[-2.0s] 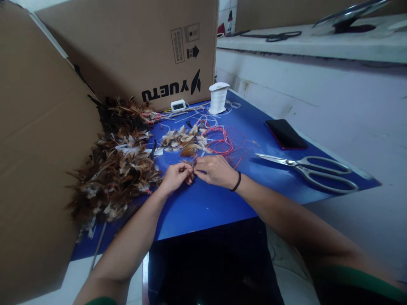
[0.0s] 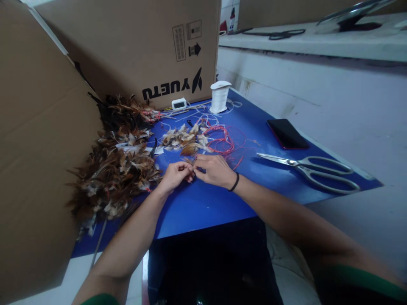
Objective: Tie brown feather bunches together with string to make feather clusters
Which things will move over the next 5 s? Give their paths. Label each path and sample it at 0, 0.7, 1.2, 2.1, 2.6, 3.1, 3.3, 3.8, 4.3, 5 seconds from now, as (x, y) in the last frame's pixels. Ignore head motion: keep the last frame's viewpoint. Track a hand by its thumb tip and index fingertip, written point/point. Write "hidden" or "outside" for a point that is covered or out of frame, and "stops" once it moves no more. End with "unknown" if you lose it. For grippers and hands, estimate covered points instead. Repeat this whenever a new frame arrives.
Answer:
left hand: (197, 168)/(194, 171) (196, 172)/(191, 168) (192, 170)/(188, 168) (191, 169)/(188, 167) (190, 167)/(187, 166) (189, 166)/(187, 165) (189, 166)/(188, 165) (188, 166)/(187, 164) stops
right hand: (196, 169)/(196, 170) (198, 168)/(194, 171) (198, 170)/(193, 172) (198, 168)/(196, 167) (195, 167)/(193, 169) (195, 165)/(194, 167) (196, 166)/(195, 167) (195, 165)/(193, 166) (193, 163)/(191, 162) (193, 164)/(190, 163)

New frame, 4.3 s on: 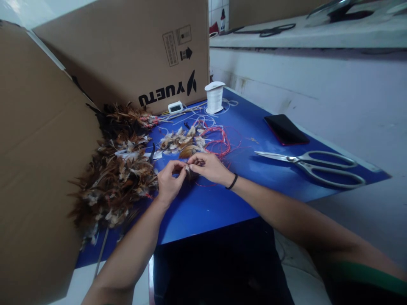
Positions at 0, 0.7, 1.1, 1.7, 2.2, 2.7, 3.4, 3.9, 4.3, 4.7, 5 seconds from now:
large silver scissors: (308, 164) (308, 164) (308, 164) (308, 164) (308, 164) (308, 164) (308, 164) (308, 164) (308, 164) (308, 164) (297, 160)
left hand: (186, 169)/(184, 166) (186, 169)/(185, 165) (185, 169)/(185, 164) (185, 169)/(185, 165) (187, 170)/(186, 162) (187, 167)/(187, 166) (183, 162)/(182, 166) (182, 161)/(181, 165) (182, 162)/(190, 161) (188, 165)/(189, 168) (187, 164)/(187, 169)
right hand: (191, 167)/(189, 165) (190, 167)/(188, 167) (191, 167)/(187, 167) (192, 166)/(187, 168) (193, 168)/(191, 170) (193, 169)/(192, 171) (197, 165)/(196, 168) (197, 165)/(196, 169) (197, 164)/(194, 167) (203, 154)/(200, 153) (286, 149)/(280, 147)

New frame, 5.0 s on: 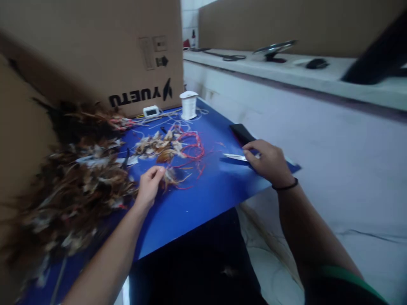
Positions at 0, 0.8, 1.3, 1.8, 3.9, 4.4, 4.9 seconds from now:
large silver scissors: (253, 161) (265, 172) (220, 213) (210, 215) hidden hidden (244, 165)
small brown and grey feather bunch: (169, 176) (171, 180) (170, 183) (170, 186) (53, 207) hidden hidden
left hand: (165, 169)/(166, 173) (169, 171)/(170, 174) (171, 175)/(172, 176) (176, 184)/(178, 183) (46, 211)/(43, 206) (107, 200)/(108, 199) (160, 167)/(164, 166)
right hand: (246, 152)/(242, 150) (266, 182)/(265, 168) (225, 220)/(207, 210) (210, 219)/(199, 215) unknown

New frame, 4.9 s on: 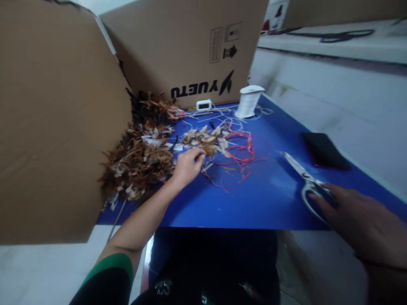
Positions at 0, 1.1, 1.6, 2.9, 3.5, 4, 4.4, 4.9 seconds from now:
golden brown and white feather bunch: (209, 149) (209, 149) (209, 149) (204, 160) (207, 156) (208, 157) (206, 158) (212, 157)
left hand: (204, 158)/(207, 158) (200, 159)/(198, 162) (201, 160)/(199, 160) (200, 160)/(199, 153) (198, 158)/(197, 160) (197, 157)/(198, 159) (198, 158)/(197, 159) (209, 161)/(206, 158)
right hand: (311, 196)/(315, 190) (208, 178)/(211, 177) (235, 155)/(236, 156) (209, 157)/(205, 158) (216, 148)/(220, 157) (218, 148)/(220, 154) (224, 142)/(222, 147) (213, 151)/(212, 157)

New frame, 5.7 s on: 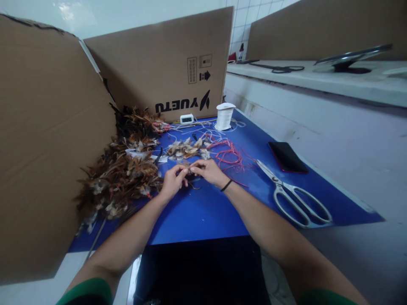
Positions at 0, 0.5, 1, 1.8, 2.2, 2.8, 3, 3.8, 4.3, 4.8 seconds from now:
left hand: (188, 169)/(188, 172) (191, 171)/(190, 174) (191, 172)/(189, 174) (191, 173)/(190, 177) (192, 173)/(191, 179) (190, 171)/(189, 177) (186, 168)/(186, 172) (180, 164)/(179, 166) (184, 167)/(185, 169) (191, 172)/(190, 174)
right hand: (191, 169)/(190, 170) (191, 172)/(190, 169) (193, 172)/(189, 166) (190, 172)/(189, 166) (189, 171)/(190, 166) (189, 172)/(189, 172) (194, 165)/(194, 164) (194, 166)/(192, 167) (193, 160)/(195, 161) (192, 161)/(194, 161)

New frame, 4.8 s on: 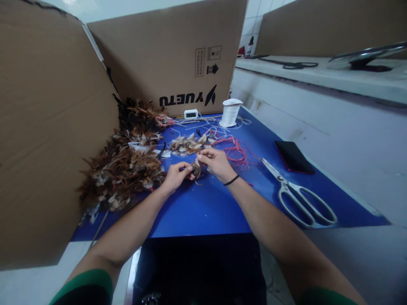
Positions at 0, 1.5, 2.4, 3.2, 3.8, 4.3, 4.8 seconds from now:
left hand: (195, 167)/(194, 170) (189, 165)/(190, 168) (192, 167)/(192, 171) (186, 160)/(186, 166) (187, 160)/(186, 165) (191, 162)/(190, 168) (194, 166)/(194, 170)
right hand: (197, 156)/(199, 157) (196, 161)/(197, 160) (197, 165)/(195, 165) (210, 166)/(213, 169) (211, 163)/(211, 165) (204, 160)/(203, 156) (198, 164)/(198, 162)

